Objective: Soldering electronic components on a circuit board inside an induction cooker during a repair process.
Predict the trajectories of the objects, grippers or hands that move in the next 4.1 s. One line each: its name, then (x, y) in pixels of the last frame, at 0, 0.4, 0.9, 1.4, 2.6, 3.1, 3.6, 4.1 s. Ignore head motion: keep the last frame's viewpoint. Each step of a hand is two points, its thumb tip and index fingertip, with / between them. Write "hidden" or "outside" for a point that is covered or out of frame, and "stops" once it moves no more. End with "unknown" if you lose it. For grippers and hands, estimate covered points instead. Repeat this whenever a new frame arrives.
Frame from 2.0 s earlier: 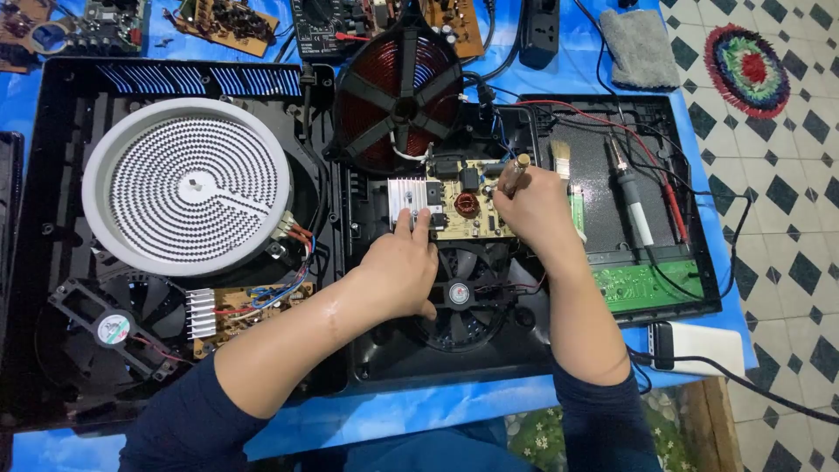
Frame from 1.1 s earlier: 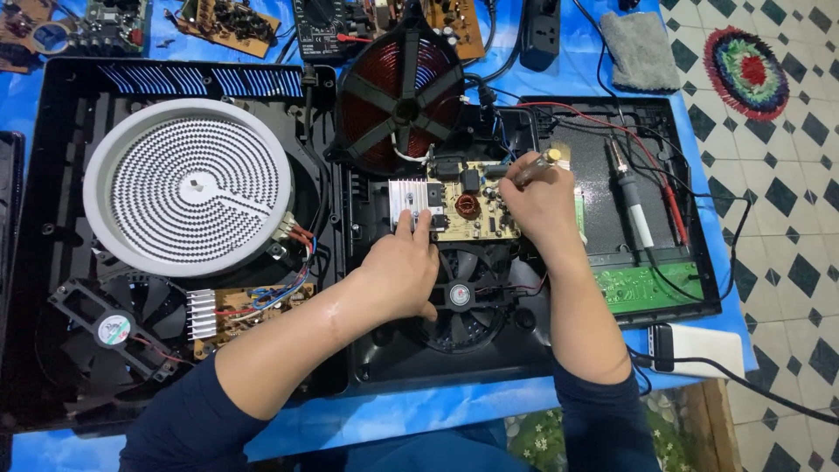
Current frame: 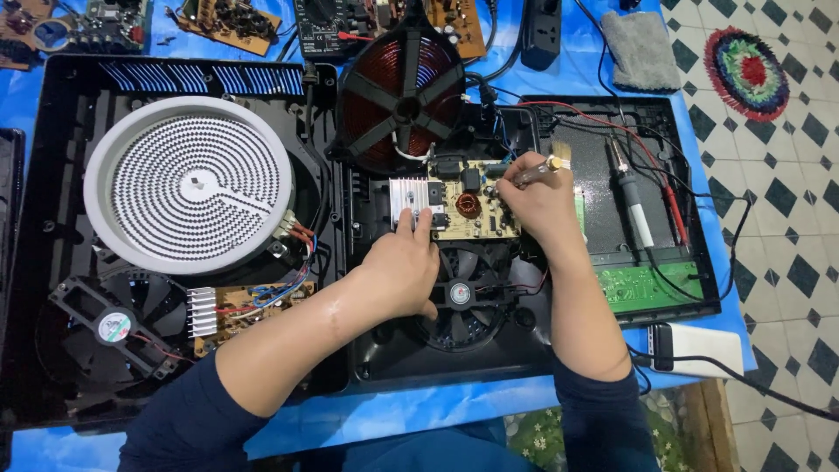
clear tester screwdriver with yellow cap: (531, 174) (537, 175) (531, 183) (548, 165) (539, 171) (545, 170) (550, 164) (561, 162)
right hand: (502, 187)/(501, 184) (512, 187)/(509, 182) (505, 195)/(502, 189) (517, 179)/(518, 175) (504, 178)/(509, 176) (514, 169)/(521, 173) (515, 166)/(521, 172) (521, 163)/(528, 167)

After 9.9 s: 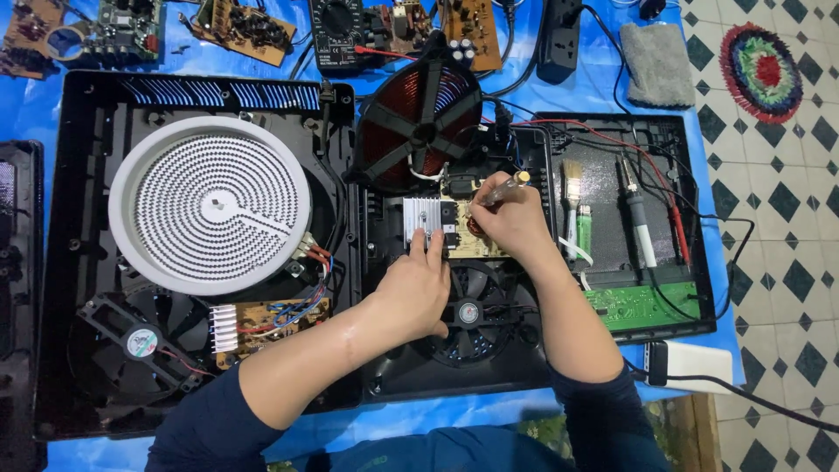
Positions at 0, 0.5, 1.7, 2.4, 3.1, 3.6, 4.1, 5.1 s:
clear tester screwdriver with yellow cap: (502, 190) (497, 195) (659, 187) (613, 217) stops
grey and white soldering iron: (637, 222) (637, 222) (637, 222) (637, 222) (637, 222) (663, 217) (770, 212) (433, 382)
left hand: (441, 337)/(439, 264) (439, 338)/(438, 266) (446, 335)/(445, 257) (443, 336)/(442, 258) (444, 335)/(442, 260) (442, 337)/(442, 261) (442, 337)/(442, 260) (508, 318)/(510, 260)
right hand: (476, 208)/(477, 203) (469, 209)/(469, 201) (629, 229)/(639, 201) (619, 256)/(641, 253) (685, 241)/(685, 230) (661, 231)/(662, 228) (761, 245)/(759, 231) (540, 274)/(556, 265)

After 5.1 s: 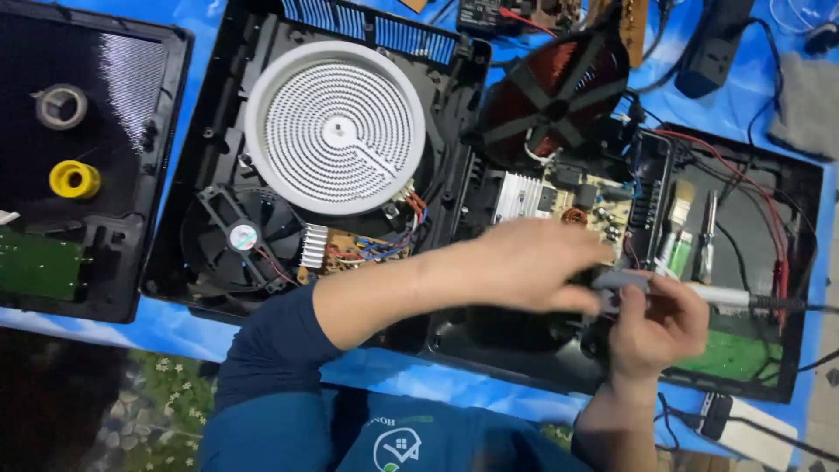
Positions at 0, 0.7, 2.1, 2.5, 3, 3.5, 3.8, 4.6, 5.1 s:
grey and white soldering iron: (671, 290) (619, 329) (714, 329) (777, 358) outside (782, 337) (789, 329) (768, 324) outside
yellow solder wire spool: (75, 180) (75, 180) (79, 195) (458, 217) (621, 284) (570, 288) (556, 285) (562, 278) (567, 205)
left hand: (601, 315)/(612, 261) (558, 285)/(557, 297) (71, 199)/(59, 186) (434, 204)/(444, 213) (615, 278)/(629, 270) (552, 283)/(566, 280) (544, 280)/(557, 279) (553, 272)/(572, 267) (551, 198)/(569, 197)
right hand: (636, 285)/(657, 280) (598, 302)/(611, 293) (721, 299)/(731, 290) (721, 340)/(715, 318) (658, 309)/(711, 302) (605, 298)/(639, 293) (611, 297)/(644, 290) (607, 288)/(642, 280) (719, 277)/(749, 270)

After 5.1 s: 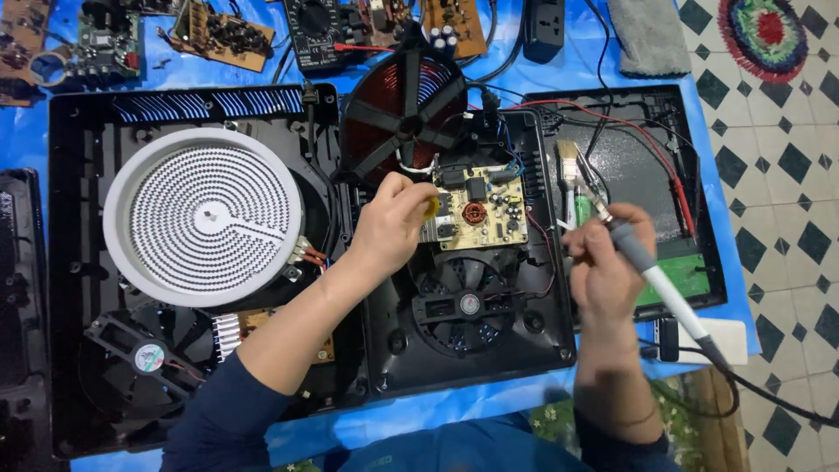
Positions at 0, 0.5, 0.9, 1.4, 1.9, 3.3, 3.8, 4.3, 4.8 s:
grey and white soldering iron: (649, 269) (586, 158) (554, 145) (539, 165) stops
left hand: (423, 198)/(438, 193) (416, 198)/(427, 189) (419, 190)/(426, 178) (419, 194)/(427, 182) stops
right hand: (593, 222)/(614, 207) (513, 155)/(515, 166) (468, 164)/(487, 157) (481, 164)/(496, 159) (475, 160)/(491, 167) stops

